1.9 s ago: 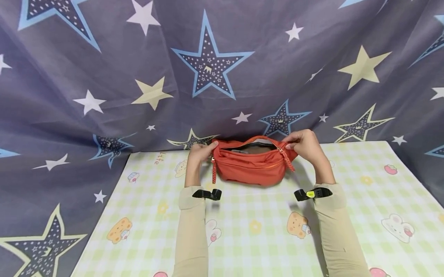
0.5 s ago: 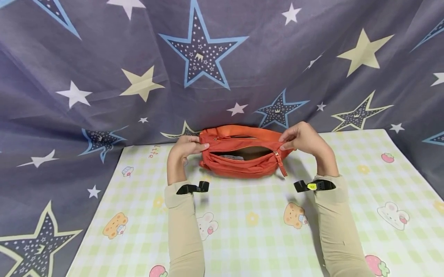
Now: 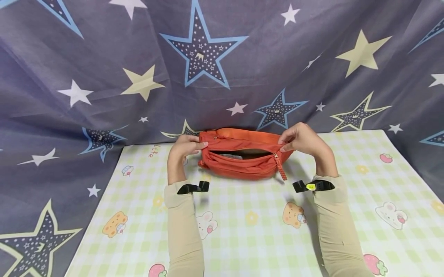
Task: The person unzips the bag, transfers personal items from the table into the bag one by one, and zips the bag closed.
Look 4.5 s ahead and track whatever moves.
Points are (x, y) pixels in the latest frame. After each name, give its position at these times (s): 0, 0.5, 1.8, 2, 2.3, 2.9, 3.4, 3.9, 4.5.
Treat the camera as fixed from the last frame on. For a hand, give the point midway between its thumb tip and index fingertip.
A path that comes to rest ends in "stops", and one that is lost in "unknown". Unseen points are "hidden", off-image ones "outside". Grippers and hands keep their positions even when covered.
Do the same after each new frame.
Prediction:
left hand: (200, 143) (237, 138) (267, 159) (266, 156) (263, 152) (261, 149) (254, 146) (238, 140) (237, 140)
right hand: (274, 148) (272, 147) (271, 147) (271, 147) (271, 146) (271, 144) (269, 143) (269, 140) (270, 138)

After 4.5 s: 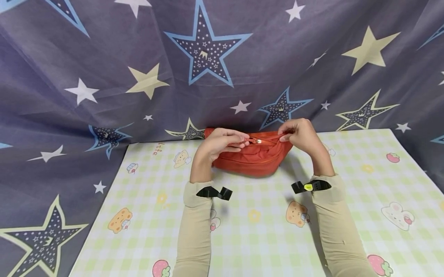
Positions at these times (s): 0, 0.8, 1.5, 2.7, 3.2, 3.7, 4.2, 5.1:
left hand: (241, 139) (222, 129) (213, 133) (199, 138) (197, 140) (194, 142) (193, 145) (205, 142)

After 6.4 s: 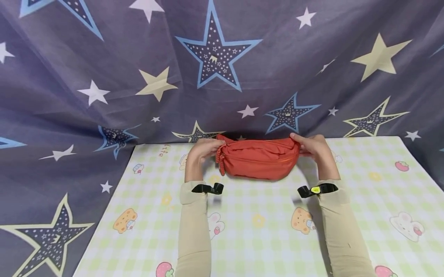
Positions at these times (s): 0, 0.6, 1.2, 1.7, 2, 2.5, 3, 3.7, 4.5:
orange-red waist bag: (258, 158) (259, 160) (257, 149) (247, 138) (244, 140) (225, 145) (218, 150) (217, 154) (218, 154)
left hand: (219, 142) (219, 145) (210, 138) (200, 132) (196, 134) (179, 136) (173, 140) (175, 145) (177, 145)
right hand: (287, 139) (286, 144) (288, 132) (282, 121) (276, 123) (257, 130) (249, 137) (248, 141) (249, 143)

